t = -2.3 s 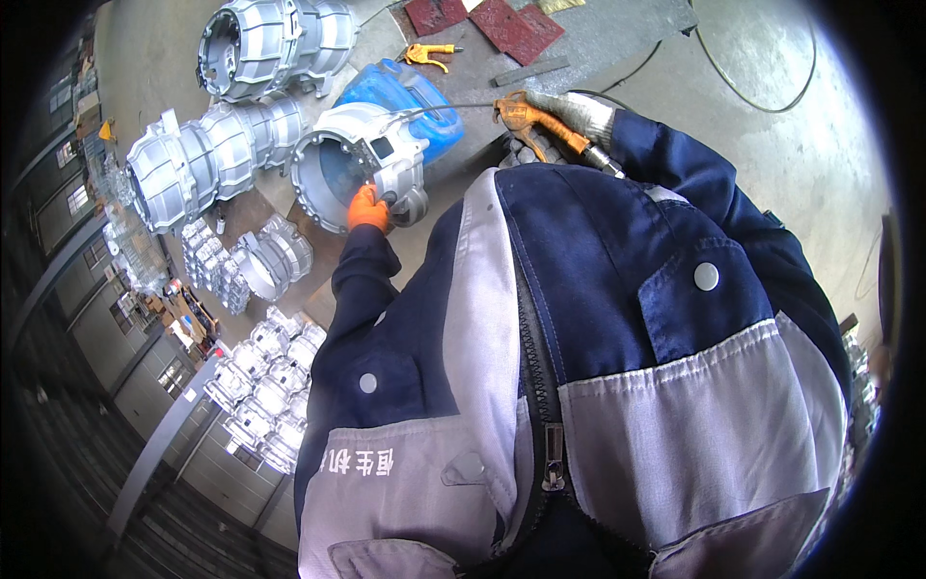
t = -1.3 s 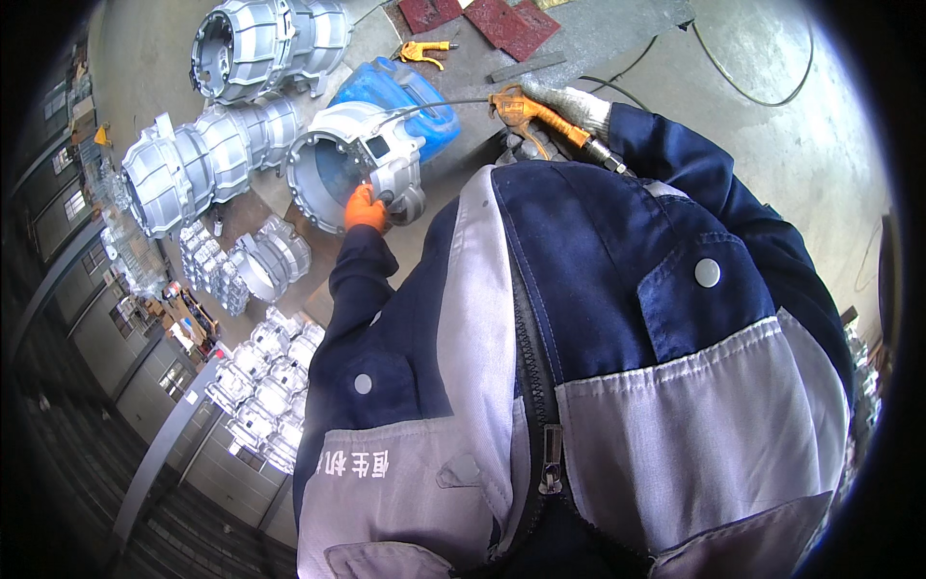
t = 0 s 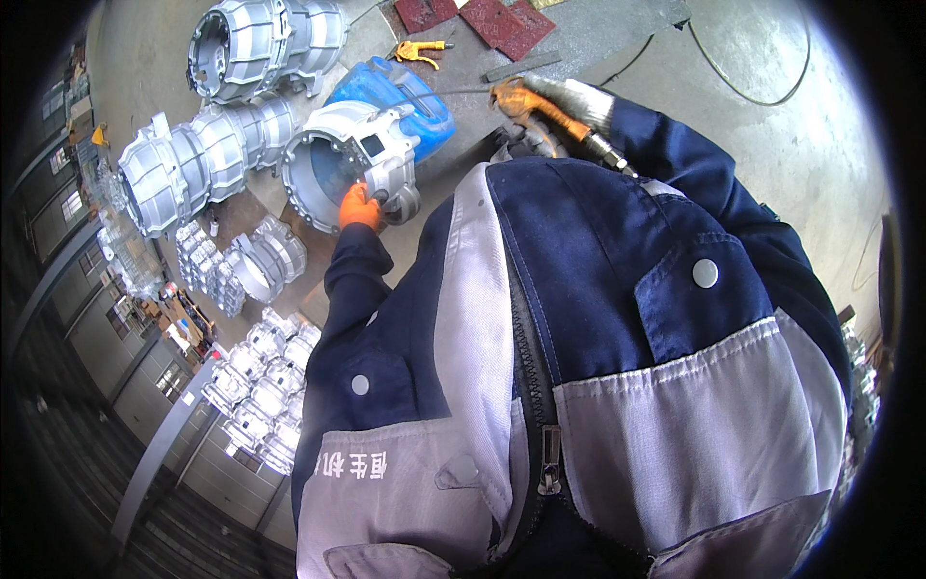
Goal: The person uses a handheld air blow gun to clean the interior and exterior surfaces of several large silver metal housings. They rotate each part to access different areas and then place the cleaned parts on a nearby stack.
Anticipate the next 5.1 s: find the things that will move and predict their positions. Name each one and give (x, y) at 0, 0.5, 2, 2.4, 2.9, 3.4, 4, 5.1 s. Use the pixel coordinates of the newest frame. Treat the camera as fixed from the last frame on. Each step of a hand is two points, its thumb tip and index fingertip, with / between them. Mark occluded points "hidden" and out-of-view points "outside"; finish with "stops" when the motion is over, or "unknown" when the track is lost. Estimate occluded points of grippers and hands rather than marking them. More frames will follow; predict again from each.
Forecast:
silver metal bell housing: (349, 165) (348, 166) (349, 164) (349, 164) (349, 164) (343, 152) (341, 154) (308, 196)
orange long-nozzle air blow gun: (530, 107) (543, 122) (536, 125) (535, 115) (521, 111) (551, 101) (522, 110) (443, 18)
left hand: (376, 199)/(373, 188) (376, 199)/(371, 187) (375, 198)/(371, 186) (376, 199)/(371, 185) (376, 197)/(369, 185) (353, 143)/(342, 146) (352, 187)/(337, 182) (250, 229)/(264, 217)
right hand: (529, 73)/(513, 95) (537, 86)/(523, 116) (530, 94)/(520, 120) (531, 85)/(519, 110) (515, 81)/(505, 105) (543, 68)/(533, 97) (515, 76)/(507, 104) outside/(441, 7)

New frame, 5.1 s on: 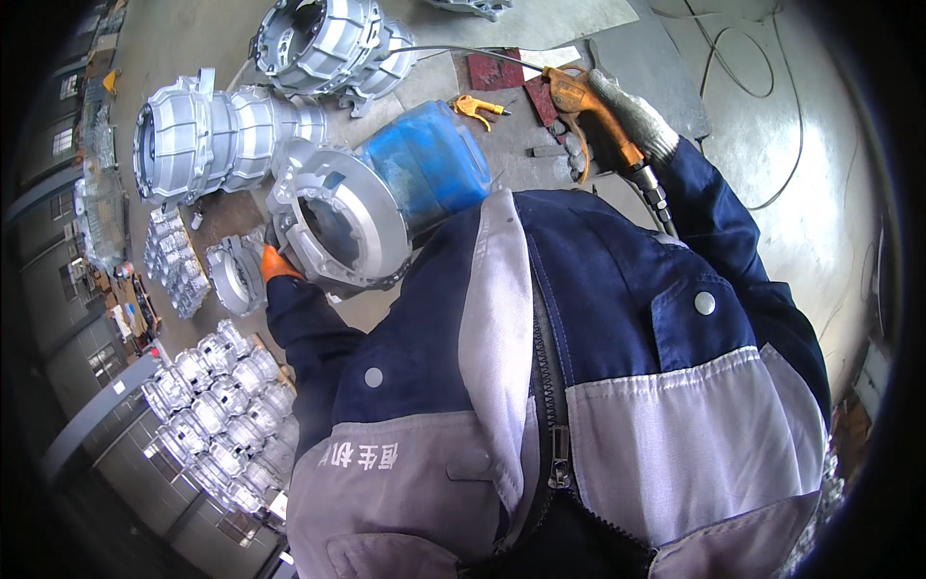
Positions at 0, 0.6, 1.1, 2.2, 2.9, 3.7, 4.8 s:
orange long-nozzle air blow gun: (583, 104) (460, 137) (409, 185) (508, 287) (527, 332) (522, 318) (505, 274)
left hand: (268, 233)/(286, 224) (255, 229)/(262, 218) (245, 226)/(251, 208) (275, 194)/(255, 184) (268, 181)/(253, 184) (267, 179)/(250, 182) (293, 200)/(260, 181)
right hand: (602, 77)/(579, 92) (465, 97)/(463, 132) (397, 190)/(422, 189) (523, 283)/(517, 297) (544, 340)/(539, 327) (537, 322)/(531, 314) (509, 257)/(500, 280)

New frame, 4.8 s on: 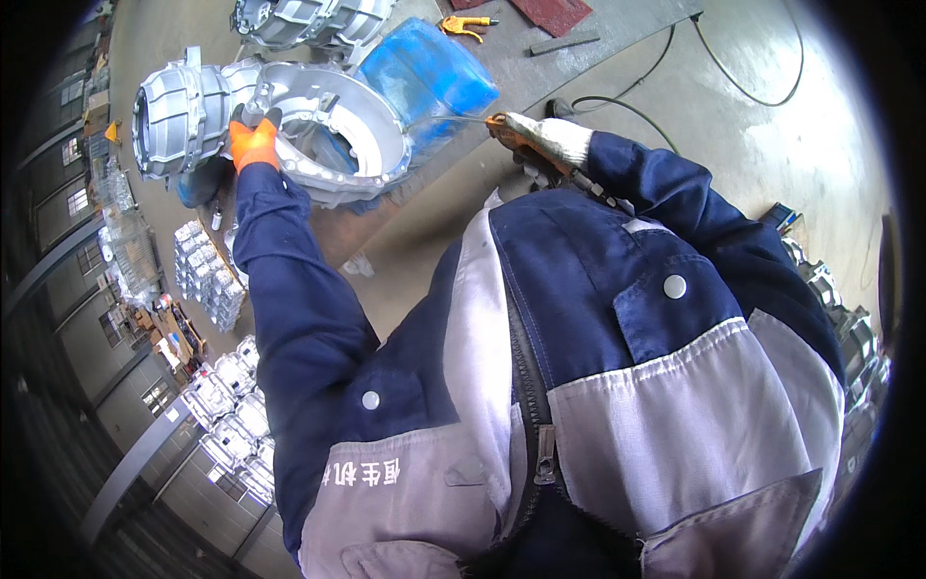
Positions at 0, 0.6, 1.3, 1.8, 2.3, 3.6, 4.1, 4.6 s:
orange long-nozzle air blow gun: (518, 138) (487, 70) (460, 38) (440, 23) (506, 38) (460, 9) (458, 23) (455, 23)
left hand: (278, 115)/(245, 109) (274, 128)/(242, 119) (276, 132)/(250, 127) (279, 135)/(254, 131) (250, 165)/(242, 159) (276, 140)/(259, 130) stops
right hand: (516, 114)/(515, 149) (465, 38)/(459, 66) (444, 7)/(442, 31) outside/(423, 15) (485, 19)/(500, 47) (451, 15)/(451, 29) (447, 23)/(446, 39) outside/(439, 20)

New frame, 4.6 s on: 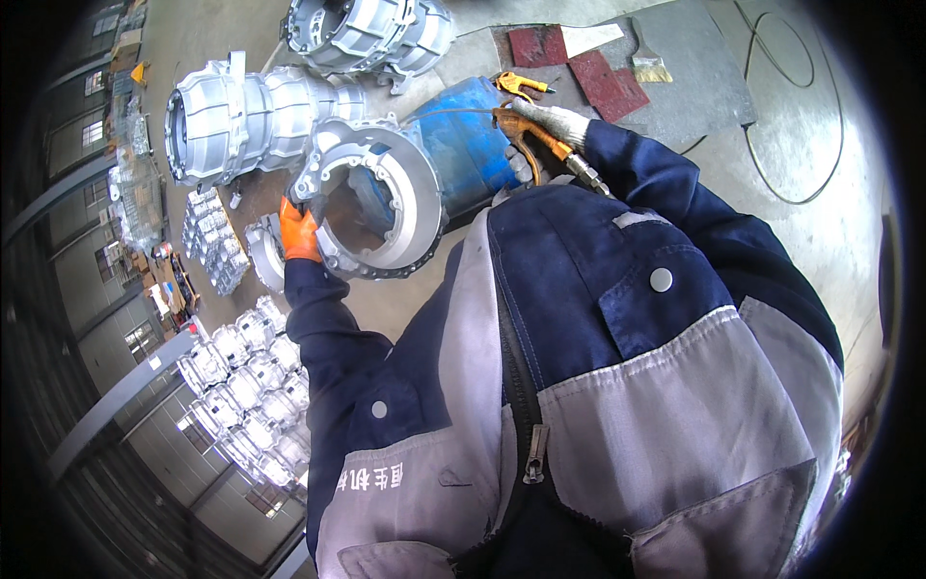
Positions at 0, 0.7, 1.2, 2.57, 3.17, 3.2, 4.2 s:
orange long-nozzle air blow gun: (522, 130) (526, 124) (527, 131) (526, 131) (540, 146) (541, 147) (533, 149)
right hand: (515, 101)/(507, 118) (520, 93)/(509, 107) (524, 102)/(510, 121) (520, 103)/(512, 123) (532, 116)/(523, 138) (531, 117)/(522, 139) (519, 123)/(511, 146)

